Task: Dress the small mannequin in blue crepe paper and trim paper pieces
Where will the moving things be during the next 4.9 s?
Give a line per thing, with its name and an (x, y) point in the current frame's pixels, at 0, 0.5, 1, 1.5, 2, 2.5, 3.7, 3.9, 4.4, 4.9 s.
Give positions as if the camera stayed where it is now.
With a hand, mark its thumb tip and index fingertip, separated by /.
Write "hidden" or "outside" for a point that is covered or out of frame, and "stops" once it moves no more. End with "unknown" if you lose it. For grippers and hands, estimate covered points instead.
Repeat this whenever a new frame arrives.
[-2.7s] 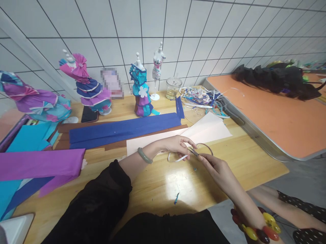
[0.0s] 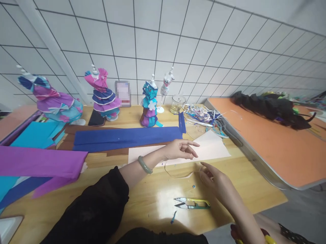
short strip of white tape: (194, 146) (192, 133) (183, 125) (184, 125) (186, 127) (184, 127) (189, 129) (190, 129) (191, 129) (188, 125)
left hand: (195, 158)/(201, 147) (187, 138)/(190, 131) (181, 134)/(186, 125) (180, 132)/(186, 124) (182, 134)/(188, 127) (176, 131)/(189, 128) (184, 134)/(191, 130) (185, 134)/(191, 130) (187, 134)/(193, 128) (182, 129)/(188, 123)
right hand: (202, 172)/(200, 164) (197, 138)/(195, 136) (188, 127)/(187, 125) (190, 128)/(189, 125) (191, 131)/(190, 128) (191, 132)/(184, 127) (194, 134)/(190, 130) (194, 134)/(190, 131) (195, 134)/(191, 130) (194, 137)/(188, 124)

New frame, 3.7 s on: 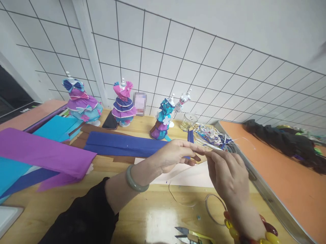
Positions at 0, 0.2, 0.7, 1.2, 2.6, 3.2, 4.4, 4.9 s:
short strip of white tape: (205, 152) (206, 153) (207, 152) (205, 148) (204, 150) (200, 149) (167, 124) (166, 123)
left hand: (200, 157)/(208, 154) (201, 156)/(208, 153) (203, 157)/(210, 152) (199, 151)/(205, 146) (199, 148)/(211, 149) (198, 147)/(205, 146) (167, 124)/(165, 127) (165, 122)/(165, 125)
right hand: (209, 158)/(205, 153) (209, 158)/(206, 154) (210, 158)/(207, 154) (208, 161)/(205, 147) (206, 151)/(206, 162) (206, 151)/(204, 157) (168, 123)/(168, 126) (168, 123)/(168, 124)

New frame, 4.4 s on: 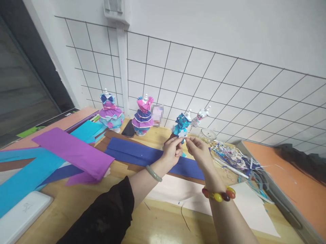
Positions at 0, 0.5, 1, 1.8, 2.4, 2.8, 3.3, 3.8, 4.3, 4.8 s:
short strip of white tape: (184, 138) (183, 138) (183, 137) (182, 136) (182, 137) (182, 137) (182, 138) (181, 136) stops
right hand: (186, 138)/(185, 141) (186, 138)/(185, 139) (184, 138)/(184, 139) (183, 135)/(184, 142) (183, 135)/(184, 142) (182, 136)/(186, 145) (185, 136)/(184, 140) (182, 134)/(185, 141) (197, 145)/(200, 152) (245, 168)/(249, 183)

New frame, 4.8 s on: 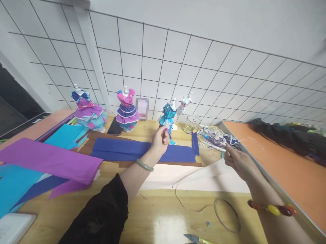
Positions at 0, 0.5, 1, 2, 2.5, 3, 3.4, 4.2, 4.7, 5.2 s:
right hand: (226, 145)/(229, 157) (215, 152)/(213, 153) (210, 149)/(210, 154) (168, 127)/(168, 128) (169, 125)/(170, 124) (171, 128)/(168, 126) (173, 124)/(171, 122) (171, 122)/(172, 124) (178, 123)/(180, 126) (180, 101)/(179, 99)

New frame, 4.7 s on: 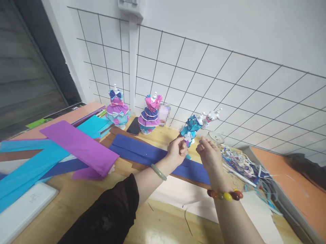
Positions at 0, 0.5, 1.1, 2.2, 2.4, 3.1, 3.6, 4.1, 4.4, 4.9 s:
small mannequin in teal and purple paper dress: (190, 131) (190, 131) (189, 131) (194, 134) stops
left hand: (185, 138)/(182, 143) (188, 137)/(184, 143) (192, 140)/(185, 143) (192, 141)/(187, 144) (192, 142)/(187, 143) (185, 139)/(183, 132) (189, 142)/(191, 134) (188, 141)/(189, 133) (190, 143)/(191, 136) (190, 144)/(190, 134)
right hand: (202, 138)/(202, 141) (209, 116)/(208, 113) (202, 112)/(200, 111) (203, 114)/(202, 115) stops

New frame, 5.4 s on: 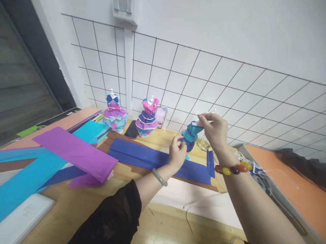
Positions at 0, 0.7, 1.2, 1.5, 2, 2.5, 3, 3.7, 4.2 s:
left hand: (185, 143)/(184, 138) (189, 140)/(188, 144) (186, 140)/(185, 143) (186, 140)/(185, 143) (187, 141)/(186, 143) (188, 144)/(186, 143) (197, 153)/(196, 158) (209, 158)/(206, 168) (229, 220)/(231, 224)
right hand: (200, 116)/(199, 117) (198, 114)/(197, 115) (199, 114)/(196, 114) (200, 115)/(197, 112) (210, 118)/(206, 115) (248, 164)/(248, 158) outside/(243, 241) outside (226, 227)/(221, 228)

